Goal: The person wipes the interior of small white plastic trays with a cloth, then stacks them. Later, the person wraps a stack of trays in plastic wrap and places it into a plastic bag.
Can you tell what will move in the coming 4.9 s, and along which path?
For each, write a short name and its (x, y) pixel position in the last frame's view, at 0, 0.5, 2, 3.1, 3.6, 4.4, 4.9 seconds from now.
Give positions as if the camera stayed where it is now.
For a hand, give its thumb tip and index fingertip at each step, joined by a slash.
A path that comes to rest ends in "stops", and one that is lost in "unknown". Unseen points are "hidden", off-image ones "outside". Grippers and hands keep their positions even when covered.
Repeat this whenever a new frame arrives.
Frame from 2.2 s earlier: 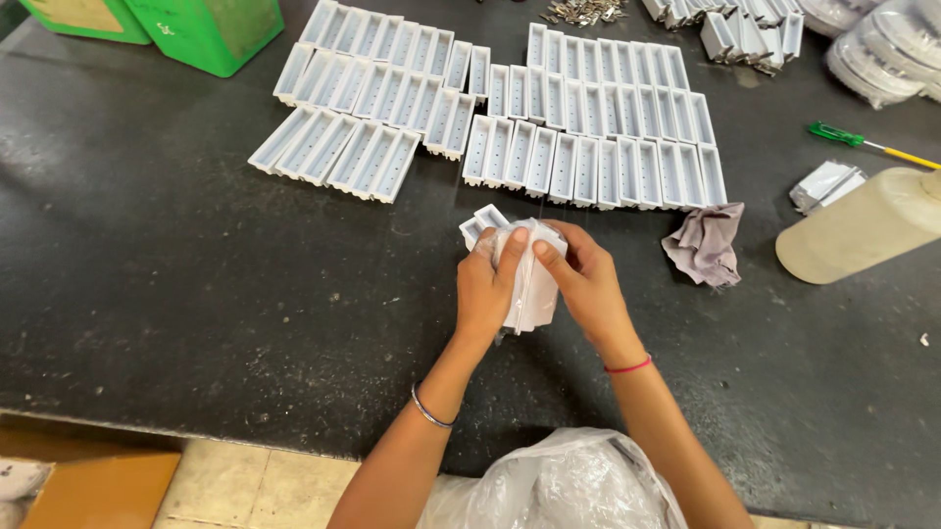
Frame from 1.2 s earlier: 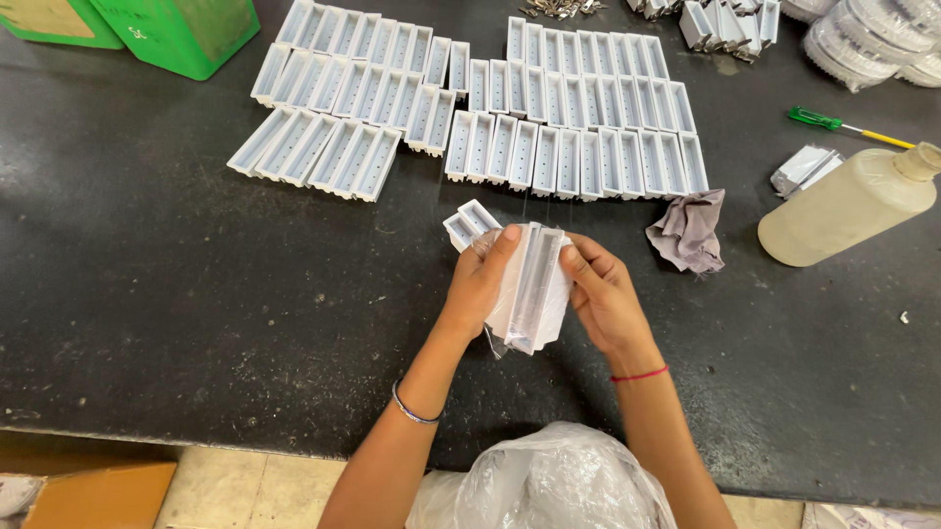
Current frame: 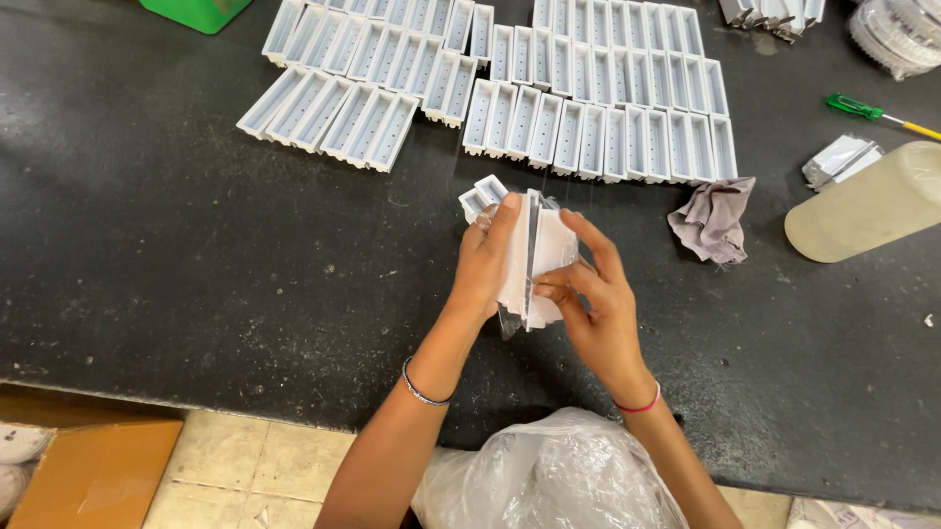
small white plastic tray: (553, 262) (543, 259) (587, 264) stops
small white plastic tray: (516, 257) (503, 241) (491, 247) (613, 264) (619, 258) stops
clear plastic wrap: (532, 264) (547, 265) (525, 250) (439, 258) (512, 313) outside hidden
translucent plastic bag of wrappers: (559, 475) (559, 475) (559, 475) (559, 475) (559, 475) outside outside
left hand: (509, 201)/(533, 212) (477, 188)/(512, 203) (458, 193)/(501, 218) (429, 202)/(444, 203) (559, 274)/(555, 259) (516, 510)/(494, 501) outside
right hand: (543, 285)/(544, 281) (576, 302)/(568, 304) (581, 232)/(601, 224) (618, 261)/(637, 251) (535, 301)/(550, 246) outside outside

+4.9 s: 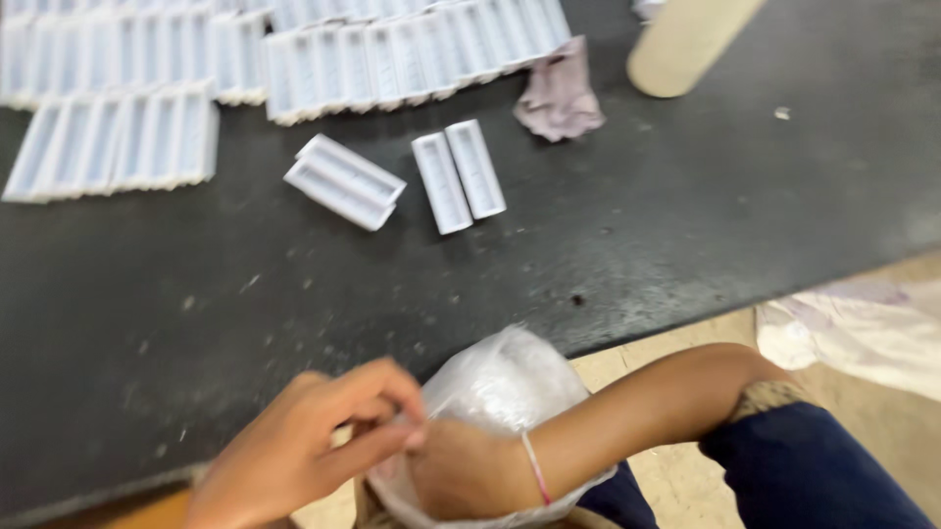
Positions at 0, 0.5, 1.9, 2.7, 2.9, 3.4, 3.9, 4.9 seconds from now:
small white plastic tray: hidden hidden outside (717, 74) (566, 115) (376, 152) (359, 168) (392, 187)
small white plastic tray: outside outside outside (694, 74) (528, 127) (352, 171) (332, 180) (360, 192)
clear plastic wrap: outside outside outside (709, 70) (549, 112) (353, 134) (349, 152) (391, 165)
translucent plastic bag of wrappers: (507, 419) (505, 345) (484, 349) stops
left hand: (414, 433)/(410, 421) (278, 143)/(276, 143) (268, 143)/(275, 152) (277, 162)/(282, 163) (357, 169)/(380, 155) (337, 136)/(341, 125) (312, 128)/(317, 142) (350, 142)/(362, 140)
right hand: (436, 493)/(440, 478) (502, 395)/(492, 397) outside (743, 38)/(744, 49) (600, 54)/(594, 65) (396, 83)/(399, 74) (373, 101)/(372, 90) (408, 112)/(414, 126)

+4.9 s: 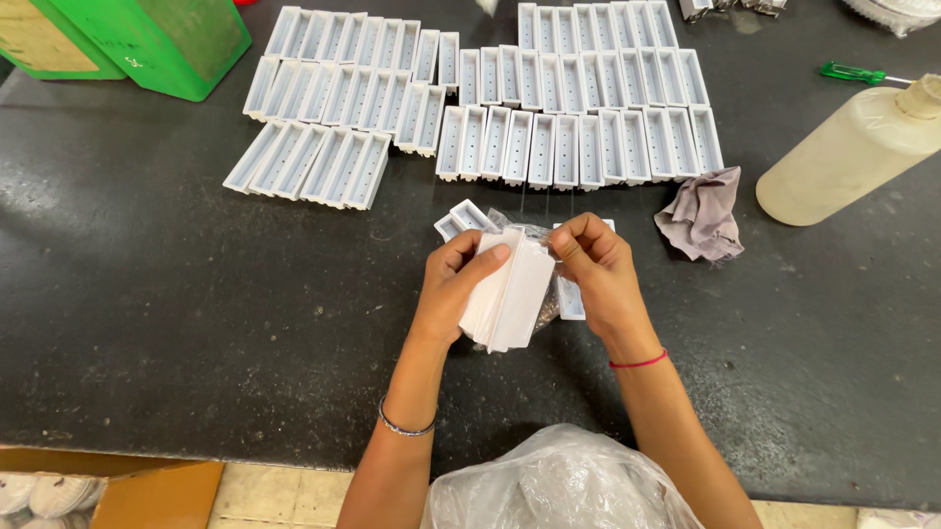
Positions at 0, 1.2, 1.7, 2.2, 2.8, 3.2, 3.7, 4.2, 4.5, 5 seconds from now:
small white plastic tray: (522, 297) (510, 298) (504, 331) (467, 309) (409, 251) (390, 249) (457, 261) (500, 284) (517, 274) (659, 253)
small white plastic tray: (488, 289) (482, 286) (472, 304) (450, 287) (411, 248) (399, 256) (456, 259) (477, 275) (465, 274) (424, 267)
clear plastic wrap: (529, 279) (527, 289) (529, 327) (504, 301) (479, 297) (449, 317) (518, 304) (499, 371) (471, 364) (446, 351)
left hand: (500, 251)/(508, 247) (499, 248)/(500, 252) (505, 283)/(510, 268) (487, 268)/(479, 234) (403, 212)/(399, 203) (363, 226)/(374, 216) (413, 222)/(439, 205) (444, 230)/(475, 216) (431, 229)/(463, 224) (378, 229)/(420, 225)
right hand: (558, 234)/(559, 247) (557, 258)/(533, 243) (539, 281)/(538, 276) (541, 297)/(535, 293) (528, 333)/(509, 336) (497, 404)/(497, 401) (579, 235)/(574, 235) (510, 275)/(516, 262) (522, 264)/(514, 252) (681, 235)/(661, 225)

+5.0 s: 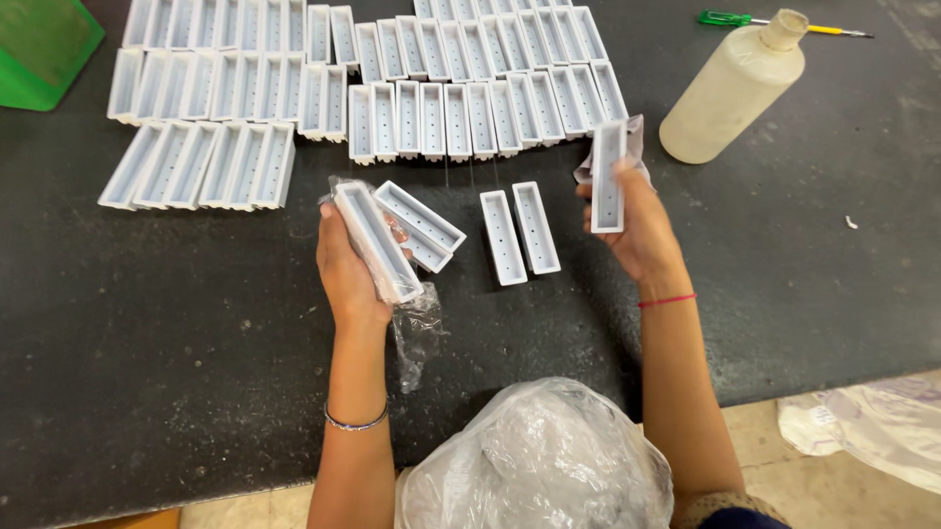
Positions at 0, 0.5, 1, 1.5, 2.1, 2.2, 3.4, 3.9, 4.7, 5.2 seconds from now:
small white plastic tray: (607, 178) (573, 224) stops
small white plastic tray: (376, 242) (383, 248) (433, 247) (439, 264) (443, 274) (443, 277) (435, 268) (446, 270) (459, 264) (620, 221)
clear plastic wrap: (415, 323) (414, 333) (446, 324) (435, 329) (438, 329) (440, 329) (446, 344) (458, 350) (460, 344) (392, 319)
left hand: (321, 210)/(364, 201) (328, 215)/(365, 202) (387, 204)/(413, 191) (411, 205)/(440, 199) (424, 208)/(443, 215) (424, 209)/(443, 217) (388, 205)/(407, 213) (399, 210)/(416, 215) (368, 212)/(383, 217) (315, 217)/(329, 226)
right hand: (618, 172)/(597, 167) (581, 217)/(587, 216) (509, 216)/(502, 205) (446, 237)/(445, 231) (464, 237)/(463, 218) (461, 240)/(463, 225) (449, 260)/(461, 243) (462, 269)/(460, 259) (472, 268)/(472, 259) (622, 209)/(630, 204)

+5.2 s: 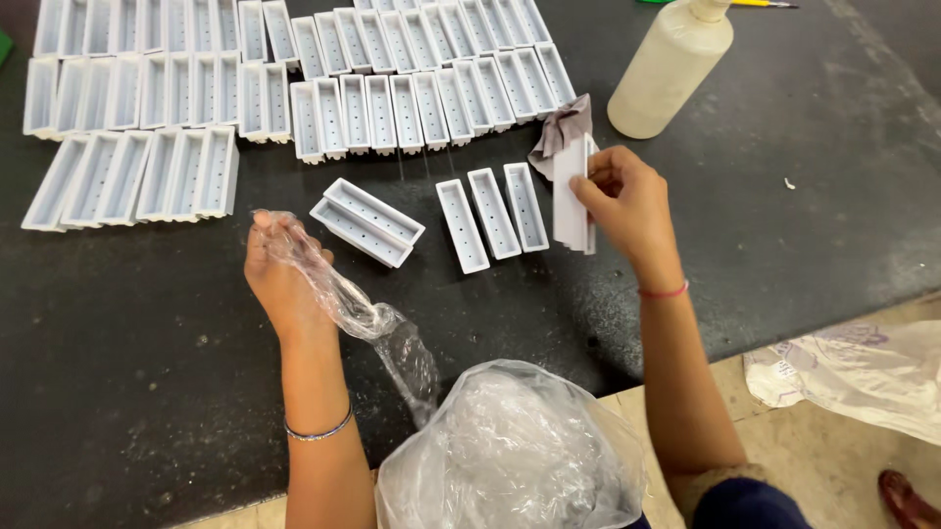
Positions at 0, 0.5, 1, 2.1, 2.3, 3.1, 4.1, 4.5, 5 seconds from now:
clear plastic wrap: (360, 312) (351, 318) (372, 251) (528, 432) hidden hidden hidden hidden hidden
translucent plastic bag of wrappers: (512, 453) (512, 453) (512, 453) (525, 514) (528, 515) (572, 515) (573, 513) outside (594, 520)
left hand: (270, 215)/(285, 223) (286, 213)/(301, 221) (311, 204)/(321, 203) (455, 465)/(451, 417) (460, 462)/(461, 431) (469, 521)/(468, 487) outside outside outside
right hand: (575, 183)/(583, 177) (500, 205)/(500, 195) (411, 235)/(404, 223) (559, 421)/(539, 416) (530, 501)/(498, 495) outside outside/(513, 526) outside/(597, 505) outside

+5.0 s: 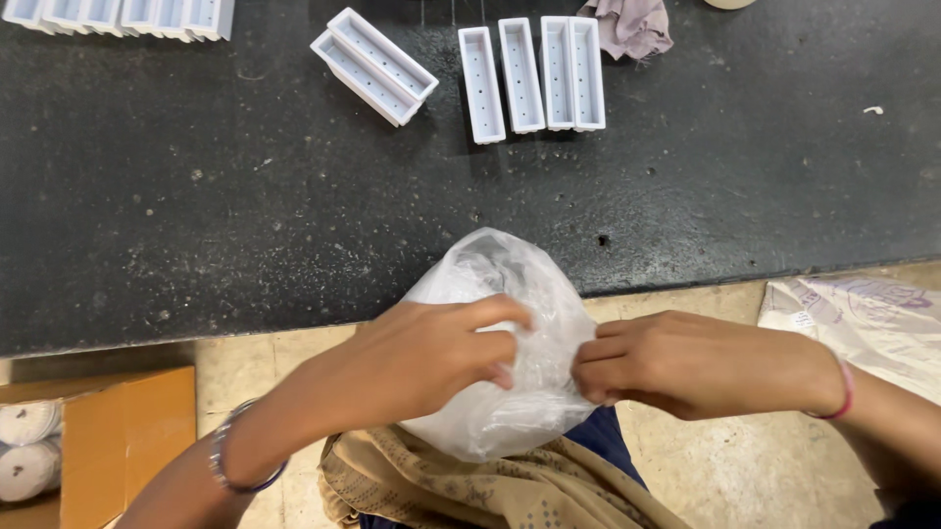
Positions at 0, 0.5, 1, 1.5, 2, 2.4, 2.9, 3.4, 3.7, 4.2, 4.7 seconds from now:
translucent plastic bag of wrappers: (497, 348) (498, 351) (494, 362) (507, 350) (500, 326) (493, 328) (480, 344) (489, 353) stops
left hand: (499, 389)/(485, 378) (523, 353)/(511, 345) (527, 365)/(516, 361) (422, 374)/(422, 348) (328, 289)/(338, 316) (461, 293)/(472, 278) (418, 264)/(432, 250) (481, 312)/(507, 287) (492, 301)/(481, 280) (481, 303)/(469, 298) (490, 324)/(483, 318)
right hand: (613, 401)/(605, 394) (653, 337)/(614, 339) (687, 391)/(653, 404) (692, 339)/(663, 322) (695, 243)/(673, 268) (657, 227)/(639, 248) (495, 335)/(453, 278) (507, 295)/(479, 241) (505, 283)/(490, 267) (499, 317)/(488, 300) (505, 286)/(505, 297)

